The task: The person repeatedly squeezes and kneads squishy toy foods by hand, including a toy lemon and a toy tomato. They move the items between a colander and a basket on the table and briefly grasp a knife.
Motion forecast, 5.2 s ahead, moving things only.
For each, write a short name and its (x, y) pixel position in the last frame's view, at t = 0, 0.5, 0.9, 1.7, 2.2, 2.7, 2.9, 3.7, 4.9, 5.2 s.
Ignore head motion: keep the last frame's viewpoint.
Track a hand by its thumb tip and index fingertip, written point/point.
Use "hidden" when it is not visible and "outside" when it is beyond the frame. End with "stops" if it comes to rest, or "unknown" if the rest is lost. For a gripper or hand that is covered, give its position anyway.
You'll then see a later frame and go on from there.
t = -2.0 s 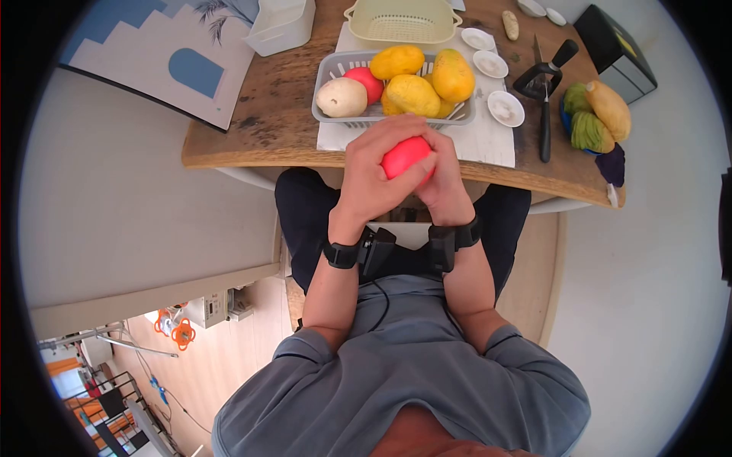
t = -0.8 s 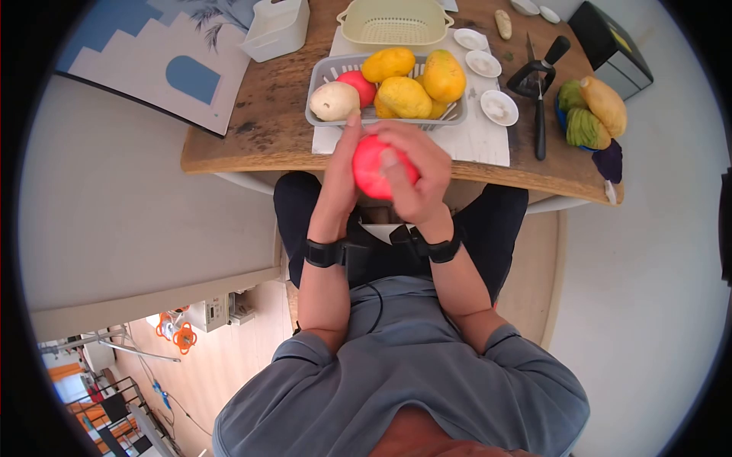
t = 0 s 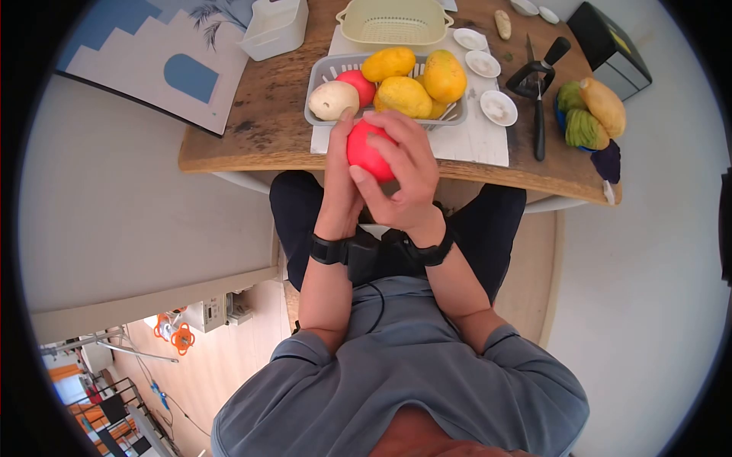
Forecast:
red squishy toy tomato: (376, 150) (425, 145) (365, 147) (412, 152) (387, 154) (421, 147) (421, 148) (396, 136) (397, 158) (373, 136)
left hand: (346, 115)/(374, 108) (433, 159)/(420, 113) (364, 127)/(366, 109) (423, 146)/(405, 117) (360, 121)/(383, 124) (435, 160)/(409, 122) (445, 170)/(415, 117) (364, 115)/(394, 114) (409, 148)/(404, 122) (369, 115)/(366, 104)
right hand: (369, 159)/(378, 133) (458, 123)/(440, 109) (401, 132)/(391, 120) (441, 116)/(431, 105) (373, 150)/(382, 138) (453, 111)/(435, 113) (448, 114)/(431, 115) (392, 134)/(400, 107) (423, 121)/(403, 119) (388, 136)/(401, 113)

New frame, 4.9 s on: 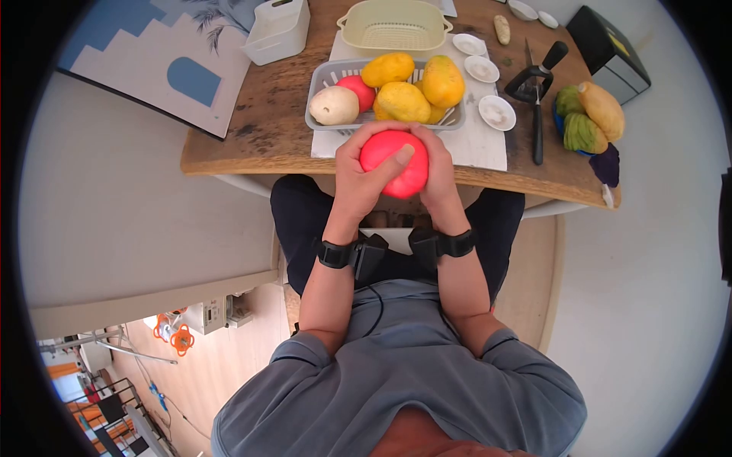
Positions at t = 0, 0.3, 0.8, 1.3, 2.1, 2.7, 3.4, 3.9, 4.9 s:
red squishy toy tomato: (395, 162) (371, 141) (381, 151) (393, 177) (369, 156) (397, 146) (381, 154) (381, 150) (389, 155)
left hand: (406, 152)/(402, 127) (367, 120)/(364, 109) (344, 128)/(381, 104) (405, 160)/(412, 141) (338, 123)/(365, 119) (408, 143)/(393, 103) (342, 119)/(375, 124) (342, 119)/(381, 109) (358, 122)/(385, 113)
right hand: (421, 125)/(401, 124) (385, 140)/(399, 118) (410, 135)/(395, 119) (419, 122)/(388, 125) (343, 177)/(380, 121) (431, 117)/(403, 112) (373, 148)/(384, 115) (416, 130)/(405, 109) (431, 134)/(415, 116)

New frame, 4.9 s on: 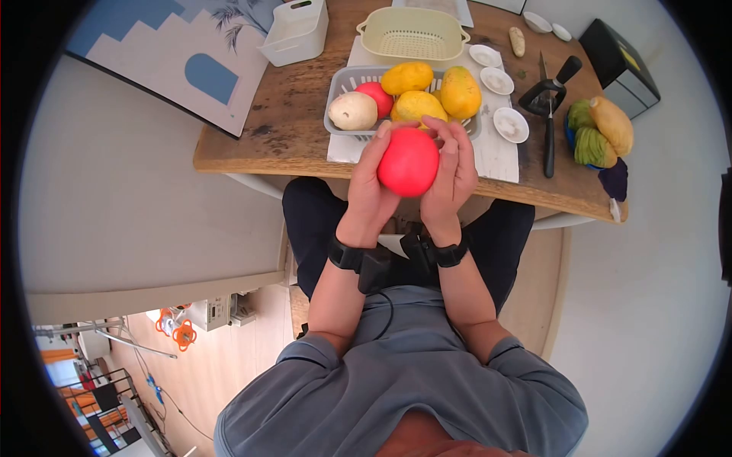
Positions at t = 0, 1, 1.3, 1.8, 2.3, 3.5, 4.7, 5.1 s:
red squishy toy tomato: (408, 162) (426, 164) (409, 160) (435, 161) (420, 176) (391, 170) (420, 159) (415, 158)
left hand: (379, 128)/(406, 121) (400, 132)/(428, 140) (405, 133)/(415, 130) (402, 132)/(427, 127) (405, 138)/(429, 128) (373, 134)/(395, 126) (423, 141)/(422, 121) (387, 128)/(409, 125)
right hand: (450, 144)/(435, 126) (459, 141)/(443, 127) (418, 152)/(424, 132) (465, 139)/(448, 136) (440, 139)/(425, 143) (372, 177)/(391, 143) (447, 136)/(430, 129) (416, 149)/(426, 130)

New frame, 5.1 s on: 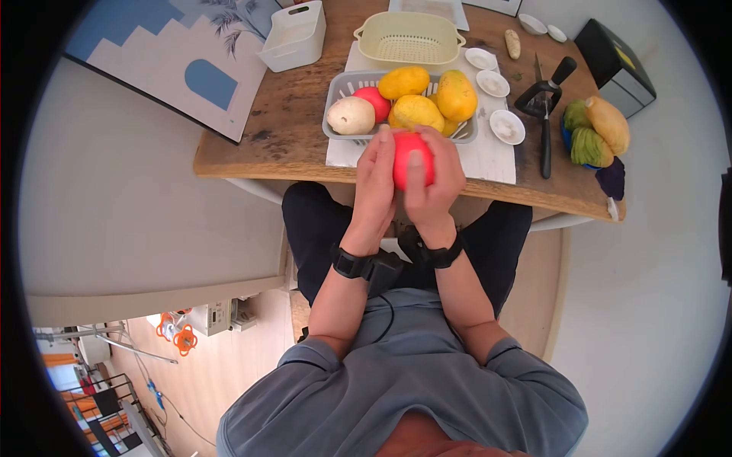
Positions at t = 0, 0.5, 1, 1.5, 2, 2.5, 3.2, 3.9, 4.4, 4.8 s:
red squishy toy tomato: (413, 161) (411, 160) (420, 159) (435, 159) (414, 162) (408, 172) (416, 161) (415, 160) (416, 153) (420, 158)
left hand: (385, 132)/(407, 129) (387, 131)/(413, 120) (408, 134)/(420, 121) (402, 135)/(423, 126) (383, 129)/(409, 132) (385, 134)/(410, 132) (388, 133)/(406, 114) (389, 131)/(416, 127) (382, 132)/(408, 125) (401, 134)/(418, 125)
right hand: (413, 152)/(423, 133) (435, 150)/(434, 127) (457, 137)/(437, 126) (459, 137)/(443, 134) (398, 159)/(415, 140) (428, 141)/(414, 138) (445, 137)/(422, 126) (433, 134)/(425, 126) (414, 146)/(425, 132) (450, 135)/(429, 131)

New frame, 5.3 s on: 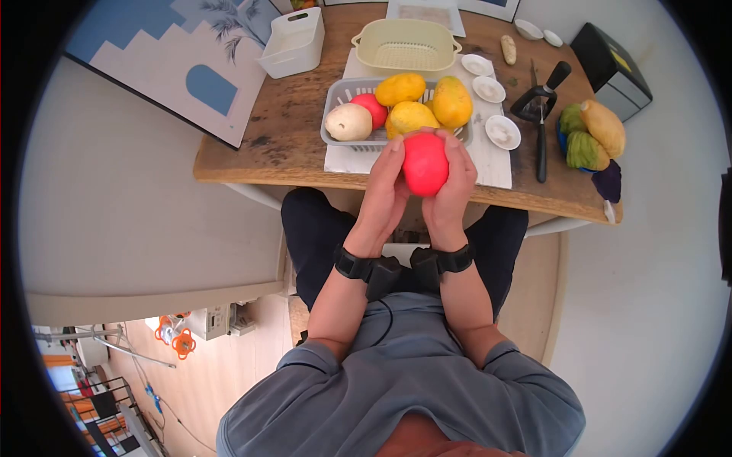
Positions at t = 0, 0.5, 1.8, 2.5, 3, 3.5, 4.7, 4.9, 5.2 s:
red squishy toy tomato: (424, 163) (412, 161) (401, 167) (396, 169) (403, 166) (426, 164) (398, 162) (397, 157) (408, 163)
left hand: (393, 139)/(418, 133) (382, 139)/(407, 132) (376, 140)/(400, 136) (372, 140)/(398, 134) (382, 136)/(404, 131) (393, 140)/(420, 131) (372, 137)/(394, 128) (366, 135)/(393, 124) (377, 137)/(400, 122)
right hand: (451, 141)/(435, 131) (415, 152)/(423, 138) (407, 155)/(413, 137) (386, 168)/(397, 144) (433, 142)/(423, 135) (454, 141)/(433, 133) (386, 162)/(400, 136) (390, 157)/(406, 130) (444, 140)/(418, 130)

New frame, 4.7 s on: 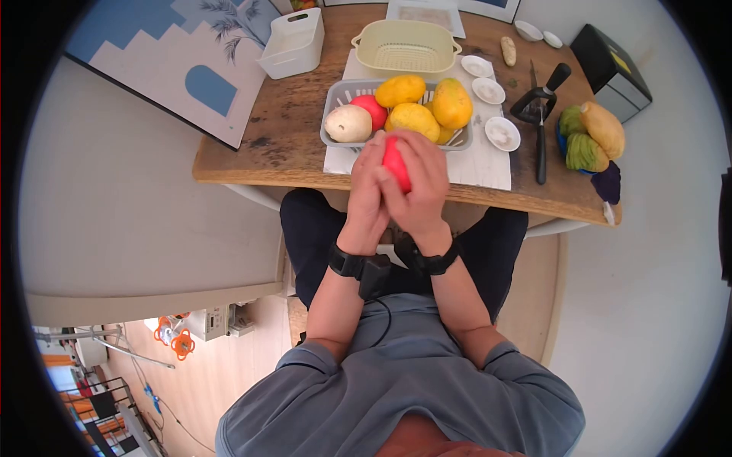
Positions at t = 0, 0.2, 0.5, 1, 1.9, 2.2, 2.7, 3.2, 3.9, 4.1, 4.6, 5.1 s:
left hand: (372, 139)/(394, 130) (366, 137)/(392, 126) (377, 139)/(400, 124) (365, 139)/(391, 134) (367, 139)/(398, 130) (367, 139)/(398, 131) (358, 138)/(383, 128) (360, 138)/(389, 130) (353, 136)/(383, 130) (347, 137)/(382, 127) (352, 138)/(380, 128) (356, 138)/(382, 127)
right hand: (386, 164)/(400, 139) (390, 159)/(406, 132) (444, 142)/(417, 132) (388, 163)/(392, 144) (410, 147)/(416, 129) (434, 139)/(411, 130) (399, 150)/(406, 128) (404, 157)/(410, 137) (394, 161)/(403, 139) (389, 157)/(404, 132) (390, 159)/(404, 137) (411, 144)/(401, 135)

